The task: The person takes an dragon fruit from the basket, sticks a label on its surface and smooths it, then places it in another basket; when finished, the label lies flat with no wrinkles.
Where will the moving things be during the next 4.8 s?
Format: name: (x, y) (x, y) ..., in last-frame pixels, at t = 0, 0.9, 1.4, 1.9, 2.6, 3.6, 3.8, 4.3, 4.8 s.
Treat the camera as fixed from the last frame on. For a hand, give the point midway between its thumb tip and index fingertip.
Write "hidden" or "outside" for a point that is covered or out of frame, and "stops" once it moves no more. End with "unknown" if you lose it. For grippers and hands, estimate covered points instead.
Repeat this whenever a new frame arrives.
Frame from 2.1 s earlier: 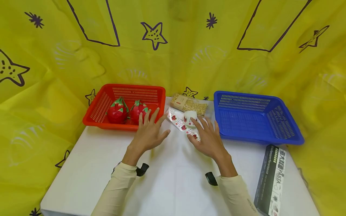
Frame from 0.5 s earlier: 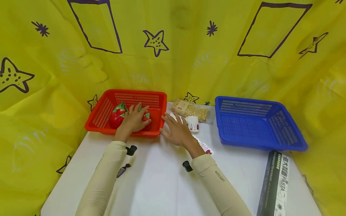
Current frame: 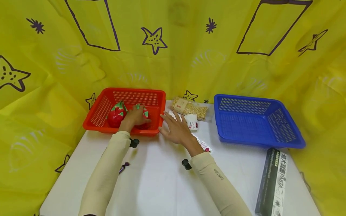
red dragon fruit: (141, 116) (143, 112) (151, 110) (162, 132) (168, 151) stops
left hand: (149, 114) (149, 107) (159, 109) (171, 132) (176, 150) (173, 149) (174, 148) (175, 147) (172, 146)
right hand: (162, 121) (163, 122) (171, 121) (181, 124) (195, 136) (205, 144) (205, 144) (207, 146) (209, 143)

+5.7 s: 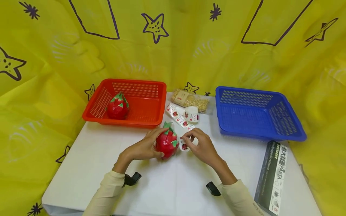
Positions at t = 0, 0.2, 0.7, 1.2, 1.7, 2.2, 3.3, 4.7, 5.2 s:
red dragon fruit: (167, 143) (165, 143) (165, 144) (165, 145) (165, 145) (166, 144) (166, 145) (168, 143) (173, 139)
white printed fruit label: (185, 145) (171, 147) (164, 148) (165, 146) (164, 146) (165, 145) (164, 146) (166, 143) (173, 142)
left hand: (169, 142) (167, 143) (168, 141) (168, 139) (169, 137) (168, 140) (169, 138) (170, 141) (174, 138)
right hand: (186, 139) (174, 142) (167, 142) (170, 138) (172, 140) (170, 147) (171, 143) (167, 139) (173, 136)

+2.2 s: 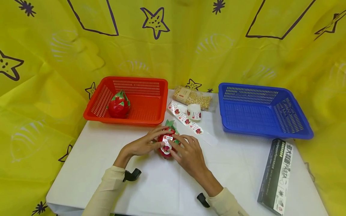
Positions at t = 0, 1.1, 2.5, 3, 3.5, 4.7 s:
red dragon fruit: (168, 143) (168, 144) (170, 142) (175, 138) (190, 129) (239, 111)
white printed fruit label: (167, 145) (166, 145) (168, 142) (175, 141) (190, 134) (239, 112)
left hand: (170, 139) (171, 137) (172, 140) (177, 137) (173, 142) (170, 146)
right hand: (172, 146) (173, 142) (169, 138) (176, 135) (191, 126) (242, 106)

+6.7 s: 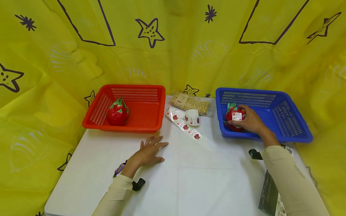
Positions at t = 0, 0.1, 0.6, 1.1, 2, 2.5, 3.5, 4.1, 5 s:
white printed fruit label: (237, 118) (236, 118) (233, 120) stops
right hand: (238, 113) (237, 113) (237, 115) (238, 114) (214, 112) (191, 117) (162, 119) stops

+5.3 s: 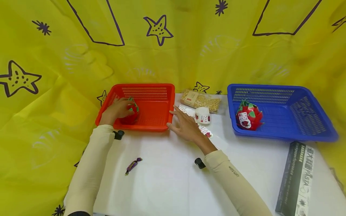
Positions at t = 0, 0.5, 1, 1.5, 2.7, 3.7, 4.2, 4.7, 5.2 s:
red dragon fruit: (129, 112) (129, 112) (130, 112) (129, 112) (137, 107) (171, 134) (179, 147) (181, 148) (185, 142)
left hand: (137, 108) (138, 109) (138, 110) (138, 110) (149, 103) (184, 133) (191, 147) (193, 145) (196, 137)

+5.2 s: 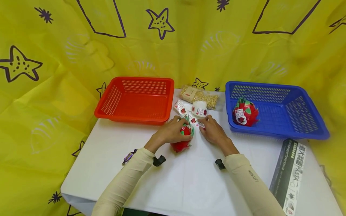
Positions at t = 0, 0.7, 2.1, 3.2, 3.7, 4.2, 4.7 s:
white printed fruit label: (201, 124) (201, 128) (183, 143) stops
left hand: (192, 131) (190, 132) (185, 129) (190, 133) (188, 135) (189, 132) (189, 131)
right hand: (202, 124) (204, 128) (190, 136) (189, 139) (189, 142) (189, 141) (189, 139)

